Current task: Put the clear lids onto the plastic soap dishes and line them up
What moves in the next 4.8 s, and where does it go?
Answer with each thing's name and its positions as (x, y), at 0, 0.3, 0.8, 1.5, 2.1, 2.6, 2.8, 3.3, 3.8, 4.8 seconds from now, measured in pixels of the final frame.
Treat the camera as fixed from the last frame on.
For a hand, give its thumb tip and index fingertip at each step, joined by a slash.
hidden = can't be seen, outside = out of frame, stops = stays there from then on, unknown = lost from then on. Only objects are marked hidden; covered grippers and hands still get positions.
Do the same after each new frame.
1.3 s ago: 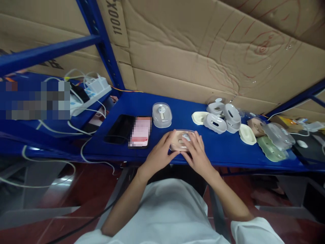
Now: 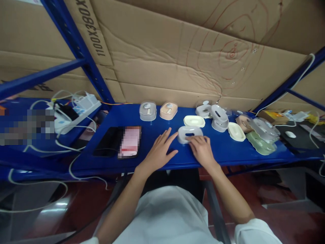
gray slotted soap dish: (190, 134) (168, 143) (171, 136) (173, 139) (180, 128) (186, 118) (185, 119) (171, 139) (172, 142) (173, 144)
cream drip tray: (194, 121) (194, 121) (179, 146) (174, 147) hidden hidden hidden hidden hidden hidden
clear lid with sticker: (206, 105) (206, 105) (206, 105) (206, 105) (206, 105) (206, 105) (206, 105) (205, 104) (184, 123) (172, 140)
left hand: (176, 149)/(177, 133) (168, 154)/(170, 147) (167, 146)/(172, 139) (167, 148)/(169, 143) (168, 149)/(171, 141) (167, 149)/(170, 144) (167, 149)/(170, 144) (167, 149)/(173, 143) (167, 148)/(169, 136) (168, 151)/(168, 136)
right hand: (190, 144)/(185, 140) (191, 133)/(189, 125) (184, 147)/(181, 133) (182, 149)/(176, 142) (186, 137)/(182, 132) (197, 106)/(195, 102) (190, 111)/(188, 110) (201, 104)/(198, 103) (193, 116)/(192, 116) (183, 152)/(177, 141)

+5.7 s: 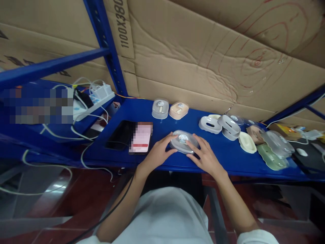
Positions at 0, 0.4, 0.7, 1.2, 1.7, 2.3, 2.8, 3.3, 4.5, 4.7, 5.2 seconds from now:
gray slotted soap dish: (184, 144) (185, 143) (185, 144) (193, 136) (194, 116) stops
clear lid with sticker: (184, 140) (185, 140) (185, 140) (193, 134) (195, 113) stops
gray slotted soap dish: (210, 124) (210, 124) (210, 124) (210, 124) (213, 122) (191, 149) (184, 147) (187, 150) (186, 147) (185, 146) (181, 135)
gray slotted soap dish: (229, 124) (229, 124) (229, 124) (229, 124) (229, 124) (228, 124) (188, 141) (189, 144) (193, 134) (202, 132) (208, 135)
left hand: (176, 149)/(177, 136) (178, 148)/(180, 135) (178, 148)/(181, 136) (178, 149)/(179, 134) (178, 150)/(181, 140) (180, 154)/(184, 149) (180, 154)/(184, 141) (180, 156)/(184, 147) (180, 156)/(178, 132) (179, 156)/(181, 145) (179, 143)/(178, 135)
right hand: (189, 155)/(186, 141) (192, 153)/(188, 139) (192, 153)/(190, 139) (191, 145)/(197, 132) (203, 127)/(206, 120) (225, 129)/(225, 124) (186, 157)/(182, 145) (189, 161)/(186, 149) (200, 141)/(196, 141) (206, 136)/(205, 130) (231, 134)/(230, 132)

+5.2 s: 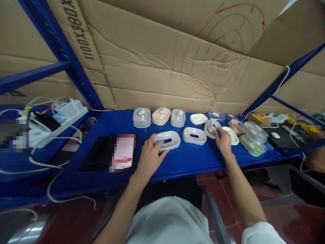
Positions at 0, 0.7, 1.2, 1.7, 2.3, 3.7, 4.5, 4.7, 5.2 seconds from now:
gray slotted soap dish: (214, 127) (174, 156) (173, 152) (167, 157) (172, 154) (172, 161) (170, 162) (171, 162) (169, 114)
cream drip tray: (209, 131) (209, 131) (214, 131) (178, 168) (173, 158) hidden hidden hidden hidden
clear lid with sticker: hidden hidden hidden hidden hidden (172, 158) (171, 159) (172, 158) (169, 111)
left hand: (165, 149)/(163, 142) (168, 168)/(172, 164) (175, 164)/(177, 160) (168, 168)/(170, 164) (168, 165)/(172, 157) (170, 171)/(164, 144) (169, 170)/(168, 149) (168, 170)/(169, 150) (163, 161)/(161, 144)
right hand: (214, 131)/(214, 129) (189, 168)/(181, 162) (215, 140)/(214, 138) (190, 166)/(181, 166) (182, 171)/(177, 161) (174, 171)/(167, 153) (174, 172)/(167, 155) (175, 173)/(169, 157) (169, 118)/(170, 107)

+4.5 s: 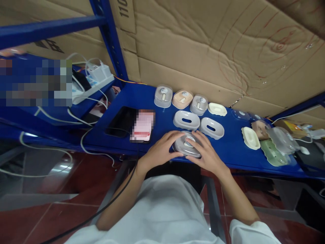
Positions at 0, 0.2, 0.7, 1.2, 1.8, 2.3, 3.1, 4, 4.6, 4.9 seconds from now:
gray slotted soap dish: (212, 128) (212, 128) (212, 128) (214, 128) (209, 132) (212, 139) (211, 138) (198, 138) (199, 141) (199, 141)
gray slotted soap dish: (187, 146) (188, 146) (194, 99) stops
cream drip tray: (217, 109) (217, 109) (217, 109) (217, 109) (217, 108) (213, 130) hidden hidden hidden hidden
clear lid with sticker: (188, 144) (188, 143) (194, 96) stops
clear lid with sticker: (241, 115) (241, 115) (241, 115) (241, 115) (241, 115) (241, 115) (241, 115) (234, 118) (198, 137) (198, 138)
left hand: (183, 153)/(187, 133) (183, 153)/(188, 134) (179, 144)/(181, 127) (181, 134)/(186, 122) (185, 136)/(193, 127) (200, 145)/(203, 144) (188, 135)/(193, 129) (189, 147)/(191, 142) (188, 149)/(192, 130) (189, 150)/(191, 132)
right hand: (187, 156)/(185, 138) (187, 157)/(186, 141) (192, 102)/(195, 90) (213, 140)/(211, 131) (220, 114)/(217, 108) (221, 147)/(224, 132) (216, 148)/(214, 136) (224, 121)/(229, 115) (202, 148)/(207, 132) (196, 151)/(202, 134)

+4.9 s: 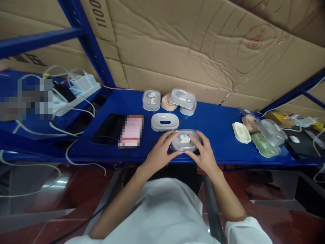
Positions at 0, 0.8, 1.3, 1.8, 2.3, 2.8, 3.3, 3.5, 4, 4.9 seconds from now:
gray slotted soap dish: (165, 122) (165, 122) (177, 132) (189, 132) (195, 132) (196, 128) (191, 130) (189, 134) (186, 136) (184, 139)
gray slotted soap dish: (184, 142) (210, 117) (212, 110) stops
cream drip tray: (241, 132) (241, 132) (230, 133) (196, 143) (196, 140) (196, 136) (192, 131) (189, 134) (186, 135) hidden
clear lid with sticker: (185, 139) (210, 114) (213, 107) stops
clear lid with sticker: (245, 113) (245, 113) (245, 113) (245, 113) (245, 113) (245, 113) (245, 113) (245, 113) (243, 111) (186, 136)
left hand: (179, 151)/(179, 133) (167, 136)/(169, 129) (174, 141)/(176, 138) (184, 140)/(187, 137) (187, 143)/(193, 138) (188, 134)/(194, 133) (182, 136)/(188, 133) (180, 140)/(184, 137) (176, 143)/(181, 140) (174, 145)/(177, 127)
right hand: (187, 151)/(190, 134) (211, 123)/(218, 114) (226, 140)/(225, 136) (196, 149)/(200, 131) (202, 146)/(199, 136) (201, 142)/(201, 128) (196, 144)/(193, 133) (209, 129)/(205, 124) (227, 108)/(232, 107) (195, 150)/(195, 135)

